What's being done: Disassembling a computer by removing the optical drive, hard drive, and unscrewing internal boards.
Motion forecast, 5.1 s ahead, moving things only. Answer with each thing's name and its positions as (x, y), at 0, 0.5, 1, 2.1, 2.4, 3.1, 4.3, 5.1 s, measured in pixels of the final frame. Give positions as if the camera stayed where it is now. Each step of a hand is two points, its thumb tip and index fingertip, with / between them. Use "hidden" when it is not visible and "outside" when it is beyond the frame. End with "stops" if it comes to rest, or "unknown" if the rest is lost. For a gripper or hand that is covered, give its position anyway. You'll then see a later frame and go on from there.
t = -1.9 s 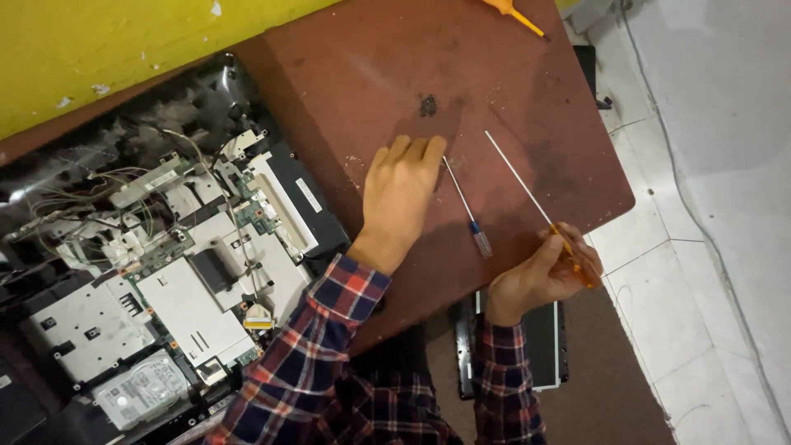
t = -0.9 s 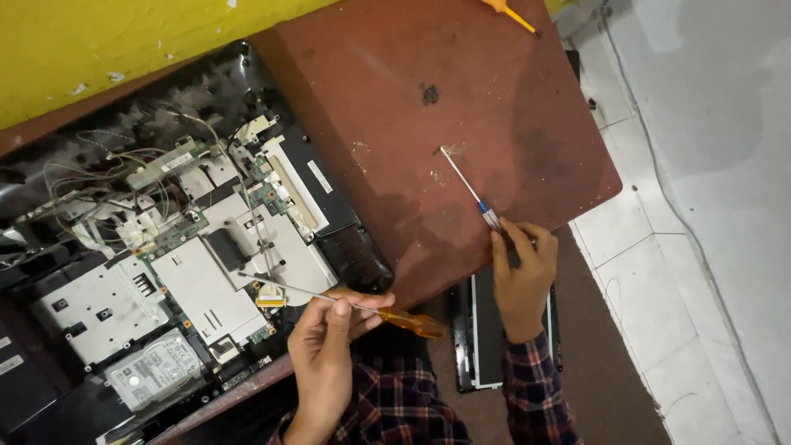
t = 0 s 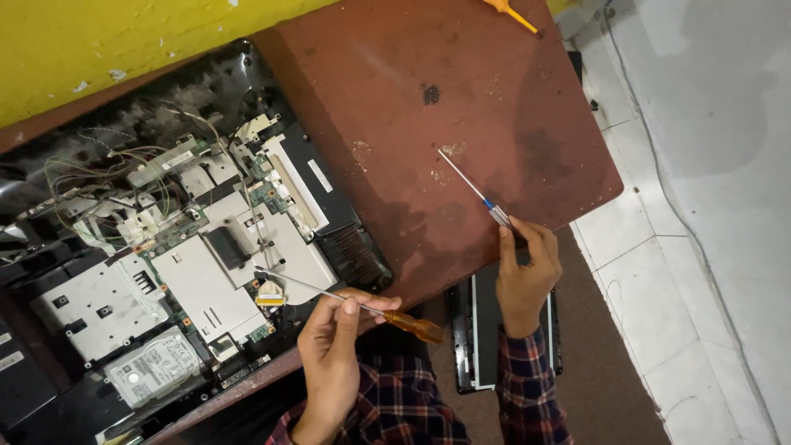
long screwdriver with amber handle: (353, 304) (351, 306) (350, 305) (319, 345) (237, 364) (192, 312) outside outside
small screwdriver with blue and clear handle: (480, 197) (478, 194) (500, 181) (531, 138) stops
left hand: (349, 299)/(376, 306) (348, 302)/(377, 310) (346, 303)/(373, 311) (290, 338)/(314, 329) (170, 405)/(204, 389) outside outside outside
right hand: (506, 229)/(511, 217) (505, 227)/(510, 218) (525, 218)/(533, 211) (398, 356)/(386, 284) (326, 362)/(314, 329) (216, 303)/(189, 273) outside outside

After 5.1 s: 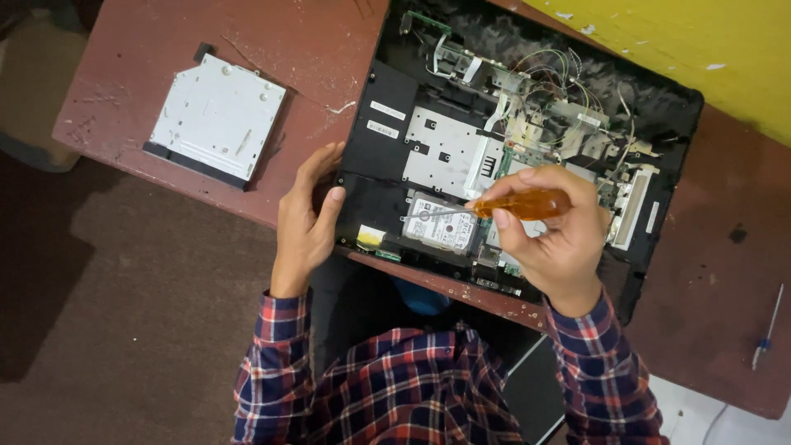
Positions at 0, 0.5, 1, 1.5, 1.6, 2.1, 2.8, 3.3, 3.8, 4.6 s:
long screwdriver with amber handle: (484, 208) (488, 213) (488, 222) (479, 229) (475, 227) (437, 227) (431, 229) (432, 234) (433, 239) hidden
left hand: (340, 186)/(334, 147) (341, 187)/(330, 147) (344, 186)/(330, 144) (344, 186)/(331, 147) (344, 186)/(331, 147) (344, 187)/(331, 150) (345, 186)/(335, 153) (347, 188)/(335, 154) (349, 187)/(336, 148) (429, 262)/(451, 236)
right hand: (500, 213)/(521, 179) (508, 219)/(533, 187) (495, 226)/(524, 200) (485, 229)/(509, 203) (476, 228)/(499, 201) (432, 243)/(439, 221) (437, 250)/(429, 236) (452, 250)/(417, 230) (470, 240)/(414, 243) (467, 215)/(425, 229)

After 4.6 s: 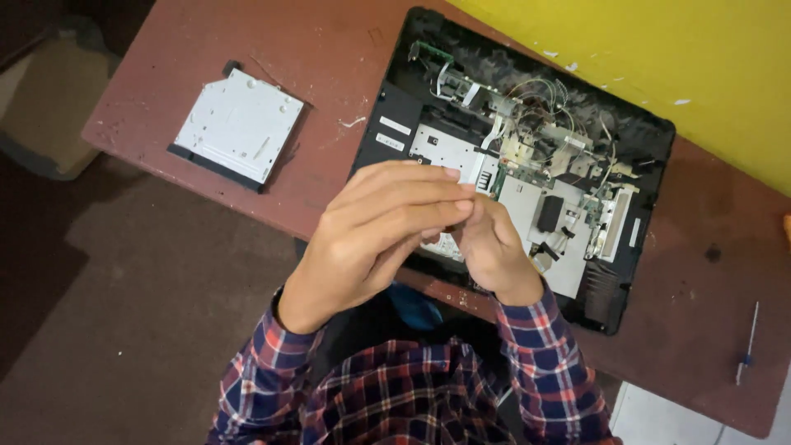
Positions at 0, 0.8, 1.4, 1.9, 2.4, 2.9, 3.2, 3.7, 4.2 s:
long screwdriver with amber handle: hidden hidden (445, 226) (449, 229) (454, 232) (449, 236) (448, 241) (447, 249) (444, 239)
left hand: (447, 233)/(467, 210) (468, 254)/(497, 218) (476, 236)/(463, 196) (462, 232)/(484, 193) (476, 254)/(478, 205) (476, 250)/(453, 223) (467, 273)/(490, 225) (481, 271)/(461, 228) (469, 252)/(445, 227)
right hand: (476, 205)/(436, 221) (440, 238)/(451, 190) (434, 230)/(461, 196) (445, 237)/(467, 209) (449, 234)/(477, 202) (459, 255)/(473, 214) (449, 241)/(482, 213) (456, 256)/(468, 219) (447, 255)/(464, 207)

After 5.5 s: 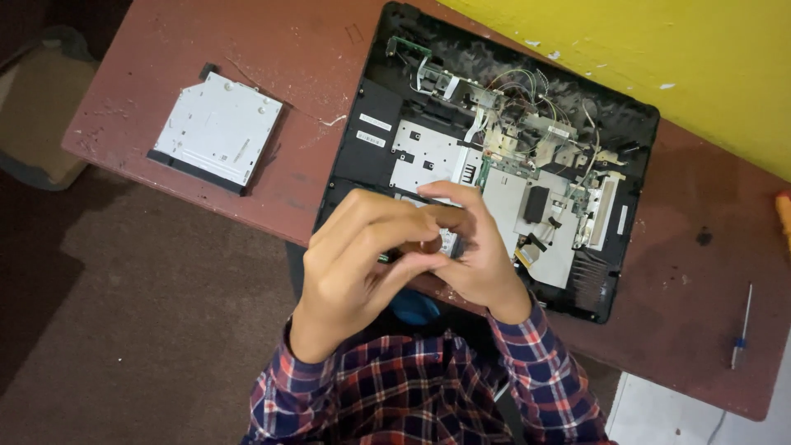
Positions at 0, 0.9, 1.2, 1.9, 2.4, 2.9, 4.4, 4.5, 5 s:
long screwdriver with amber handle: (428, 244) (417, 223) (417, 226) (418, 234) (418, 240) (415, 234) (430, 219) (438, 214) (441, 212)
left hand: (447, 255)/(433, 228) (443, 232)/(415, 203) (429, 246)/(440, 204) (414, 247)/(435, 199) (453, 254)/(436, 209) (447, 244)/(438, 189) (414, 240)/(382, 161) (344, 177)/(339, 137) (306, 159)/(328, 147)
right hand: (416, 252)/(420, 192) (409, 230)/(411, 202) (410, 229)/(427, 189) (413, 231)/(438, 180) (416, 233)/(414, 202) (412, 227)/(405, 218) (415, 231)/(415, 208) (421, 226)/(421, 202) (426, 221)/(427, 196)

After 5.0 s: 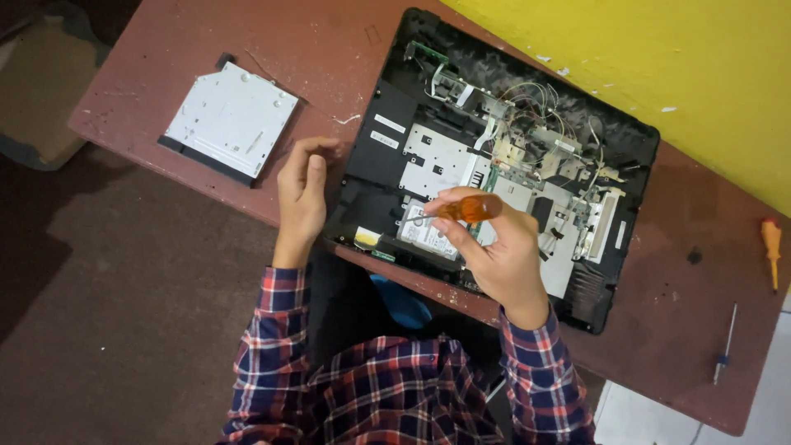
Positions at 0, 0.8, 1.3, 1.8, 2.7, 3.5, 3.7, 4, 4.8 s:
long screwdriver with amber handle: (452, 211) (464, 208) (463, 206) (478, 204) (580, 203) (737, 366) (733, 367) (727, 369) (725, 367)
tiny screw: hidden hidden (405, 221) (408, 219) (440, 211) hidden hidden hidden hidden
left hand: (318, 151)/(339, 142) (325, 152)/(342, 143) (327, 153)/(342, 144) (333, 156)/(343, 145) (445, 226)/(435, 201) (517, 277)/(517, 266) (605, 294)/(617, 281) (669, 293)/(674, 286) (665, 294)/(686, 287)
right hand: (436, 219)/(440, 194) (451, 214)/(457, 190) (451, 212)/(457, 188) (464, 209)/(471, 185) (603, 206)/(612, 183) (751, 394)/(746, 390) (737, 392)/(734, 393) (736, 391)/(737, 396) (737, 392)/(744, 398)

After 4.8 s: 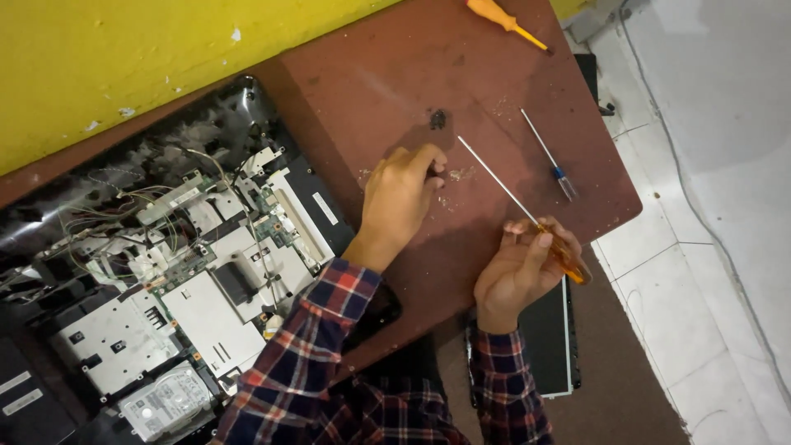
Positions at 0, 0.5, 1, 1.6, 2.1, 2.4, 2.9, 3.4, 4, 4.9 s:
long screwdriver with amber handle: (526, 214) (523, 210) (517, 211) (460, 262) (398, 295) (335, 305) (350, 287) (307, 339) stops
left hand: (439, 183)/(439, 167) (426, 186)/(441, 169) (424, 190)/(436, 169) outside/(217, 439) outside outside outside outside outside outside
right hand: (549, 233)/(562, 229) (542, 228)/(557, 226) (541, 227)/(557, 226) (508, 237)/(527, 252) (457, 274)/(487, 281) (395, 285)/(425, 293) (393, 263)/(398, 264) (365, 293)/(375, 286) outside/(162, 430) (200, 443)/(166, 425)

